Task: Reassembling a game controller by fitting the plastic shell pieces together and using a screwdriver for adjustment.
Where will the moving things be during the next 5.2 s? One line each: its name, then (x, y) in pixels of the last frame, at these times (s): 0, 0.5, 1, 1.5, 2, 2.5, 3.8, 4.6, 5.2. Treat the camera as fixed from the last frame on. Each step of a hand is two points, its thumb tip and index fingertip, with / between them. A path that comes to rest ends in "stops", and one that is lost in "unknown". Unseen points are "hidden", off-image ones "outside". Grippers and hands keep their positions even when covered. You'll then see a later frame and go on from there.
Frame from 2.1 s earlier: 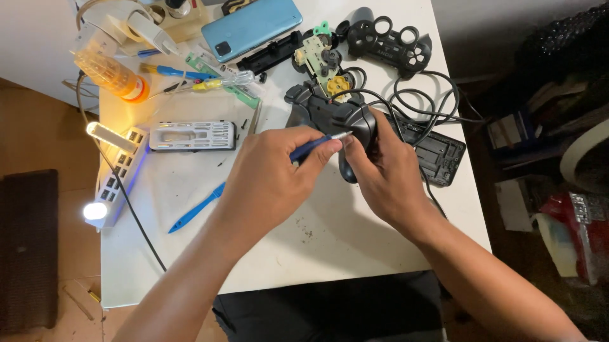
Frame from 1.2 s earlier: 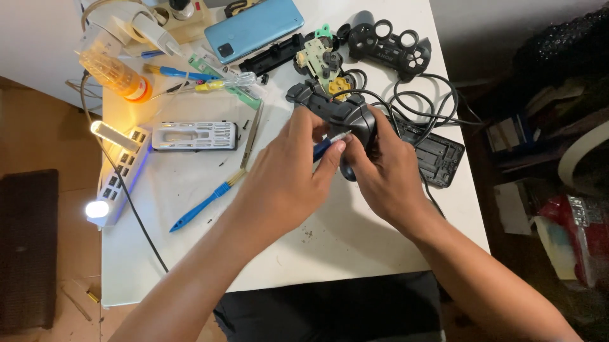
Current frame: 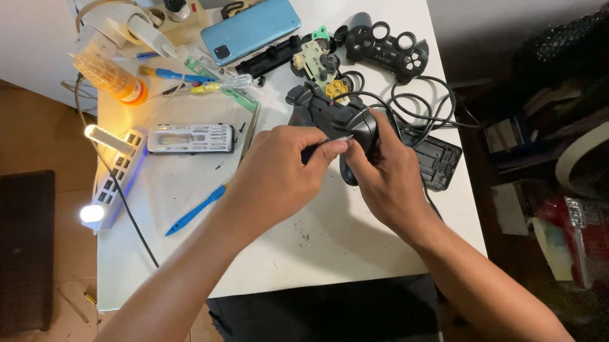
black wired game controller: (332, 119) (329, 120) (328, 121) (328, 124) (332, 119) (332, 121) (333, 122) (321, 172) (328, 185)
blue-handled screwdriver: (319, 147) (303, 147) (340, 143) (314, 148) (316, 155) (327, 143) (353, 140) (208, 166) (218, 165)
left hand: (344, 140)/(305, 173) (334, 137)/(326, 162) (350, 155)/(327, 160) (338, 141)/(303, 176) (342, 144)/(346, 163) (331, 144)/(328, 153) (347, 144)/(339, 131) (254, 159)/(223, 177) (264, 168)/(238, 177)
right hand: (349, 142)/(355, 123) (348, 142)/(350, 118) (345, 145)/(347, 124) (345, 146)/(346, 128) (351, 138)/(349, 135) (350, 143)/(358, 119) (355, 140)/(361, 145) (396, 155)/(339, 145) (408, 202)/(362, 165)

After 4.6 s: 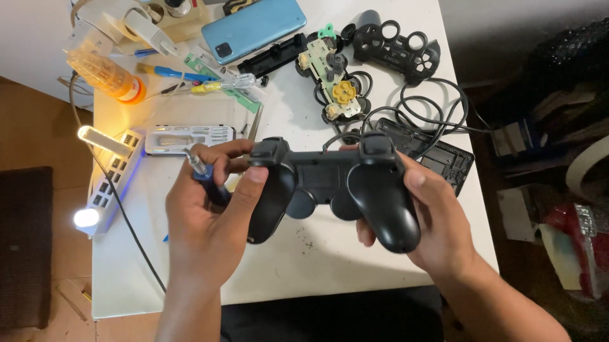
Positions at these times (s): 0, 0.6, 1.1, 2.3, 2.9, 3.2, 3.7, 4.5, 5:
black wired game controller: (328, 185) (336, 200) (337, 230) (356, 276) (307, 205) (282, 184) (313, 192) (320, 205) (326, 181)
blue-handled screwdriver: (207, 178) (217, 176) (201, 247) hidden (232, 203) (226, 195) (241, 225) (252, 225) (272, 207)
left hand: (256, 169)/(223, 189) (267, 179)/(239, 188) (293, 237)/(225, 234) (263, 294)/(250, 325) (297, 216)/(256, 212) (294, 202)/(240, 195) (311, 239)/(260, 216) (311, 233)/(286, 212) (315, 213)/(278, 209)
right hand: (411, 169)/(347, 155) (429, 228)/(373, 177) (361, 290)/(394, 218) (399, 316)/(424, 277) (305, 271)/(336, 245) (319, 302)/(312, 233) (333, 250)/(336, 170) (343, 259)/(350, 201) (340, 226)/(356, 164)

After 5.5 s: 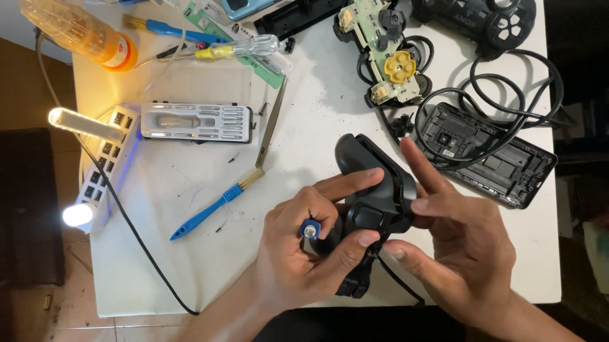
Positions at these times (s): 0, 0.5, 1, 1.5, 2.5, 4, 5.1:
black wired game controller: (373, 204) (368, 207) (368, 206) (365, 206) (341, 184) (329, 182) (339, 214)
blue-handled screwdriver: (309, 230) (310, 233) (307, 231) (306, 230) (321, 271) (308, 263) (272, 224)
left hand: (368, 231)/(322, 235) (367, 236)/(324, 238) (365, 234)/(319, 238) (365, 233)/(321, 237) (368, 222)/(319, 253) (357, 212)/(309, 247) (330, 217)/(286, 240)
right hand: (394, 250)/(421, 213) (393, 238)/(412, 213) (393, 241)/(403, 212) (391, 230)/(403, 209) (388, 207)/(401, 190) (378, 194)/(391, 179) (369, 215)/(373, 198)

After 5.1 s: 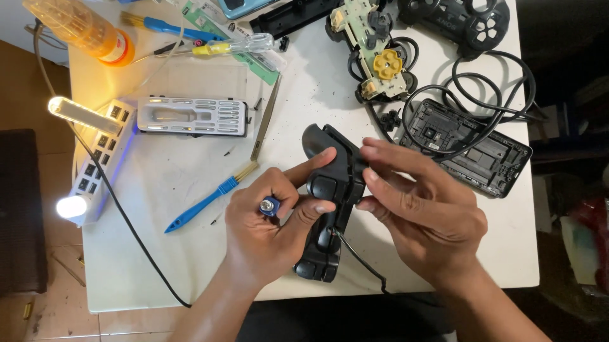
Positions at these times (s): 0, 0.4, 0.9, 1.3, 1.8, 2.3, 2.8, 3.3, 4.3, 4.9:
black wired game controller: (333, 198) (342, 199) (348, 209) (352, 210) (347, 211) (344, 197) (347, 207) (336, 217) (350, 210) (358, 187)
blue-handled screwdriver: (269, 207) (271, 232) (263, 238) (272, 251) (274, 234) (290, 235) (252, 184) (250, 203) (263, 195) (346, 214)
left hand: (324, 200)/(282, 222) (328, 219)/(287, 235) (318, 223)/(284, 239) (330, 238)/(290, 244) (337, 229)/(291, 243) (354, 214)/(295, 236) (330, 215)/(271, 186) (332, 199)/(270, 207) (342, 203)/(277, 202) (362, 221)/(345, 203)
right hand: (361, 200)/(364, 182) (357, 232)/(385, 190) (367, 242)/(393, 213) (373, 260)/(390, 237) (365, 243)/(384, 189) (372, 232)/(372, 153) (376, 219)/(387, 144) (357, 215)/(353, 156) (370, 209)/(373, 159) (377, 203)/(386, 148)

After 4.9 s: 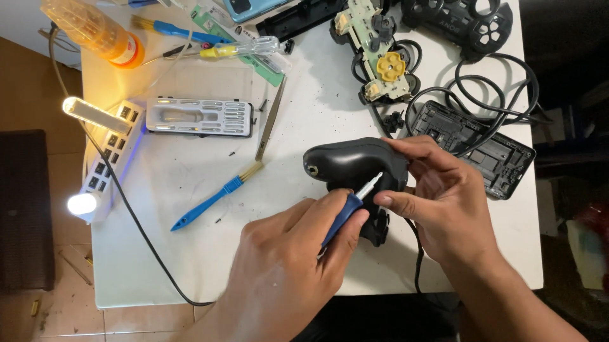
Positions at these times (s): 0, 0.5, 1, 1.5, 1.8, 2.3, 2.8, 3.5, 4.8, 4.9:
black wired game controller: (360, 185) (360, 183) (378, 170) (377, 169) (377, 170) (376, 169) (379, 168) (382, 170) (386, 173) (384, 176)
blue-handled screwdriver: (346, 211) (362, 195) (378, 190) (384, 157) (383, 158) (385, 158) (391, 160) (380, 169) (377, 152) (391, 148)
left hand: (362, 217)/(346, 200) (368, 208)/(354, 174) (405, 185)/(396, 157) (397, 169)/(376, 131) (383, 173)/(388, 161) (404, 199)/(388, 165) (399, 176)/(382, 152) (399, 186)/(388, 144) (401, 152)/(378, 161) (387, 134)/(349, 181)
right hand: (378, 201)/(388, 147) (372, 205)/(384, 147) (385, 191)/(398, 144) (380, 176)/(396, 132) (376, 181)/(395, 136) (375, 176)/(396, 137) (382, 179)/(401, 136) (375, 173)/(401, 136) (392, 171)/(419, 131) (389, 172)/(419, 133)

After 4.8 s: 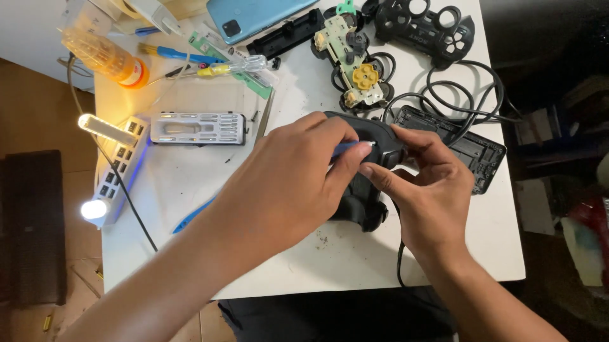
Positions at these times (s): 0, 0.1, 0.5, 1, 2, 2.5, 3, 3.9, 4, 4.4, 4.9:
black wired game controller: (362, 171) (360, 173) (374, 170) (372, 180) (370, 192) (367, 189) (371, 194) (368, 191) (367, 190) (357, 182) (346, 188)
blue-handled screwdriver: (344, 149) (360, 147) (369, 148) hidden hidden hidden hidden hidden hidden (320, 191) (314, 206)
left hand: (362, 148)/(348, 158) (355, 134)/(326, 178) (351, 162)/(369, 157) (353, 161)/(369, 152) (349, 169)/(361, 161) (366, 151)/(350, 153) (359, 159)/(377, 158) (353, 156)/(371, 144) (350, 154)/(372, 146) (336, 191)/(340, 178) (336, 211)/(321, 203)
right hand: (366, 168)/(389, 131) (363, 169)/(389, 134) (377, 165)/(399, 132) (373, 170)/(395, 133) (373, 167)/(384, 137) (369, 166)/(384, 137) (374, 165)/(384, 150) (374, 166)/(389, 141) (373, 161)/(386, 136) (367, 164)/(375, 133) (358, 210)/(369, 172)

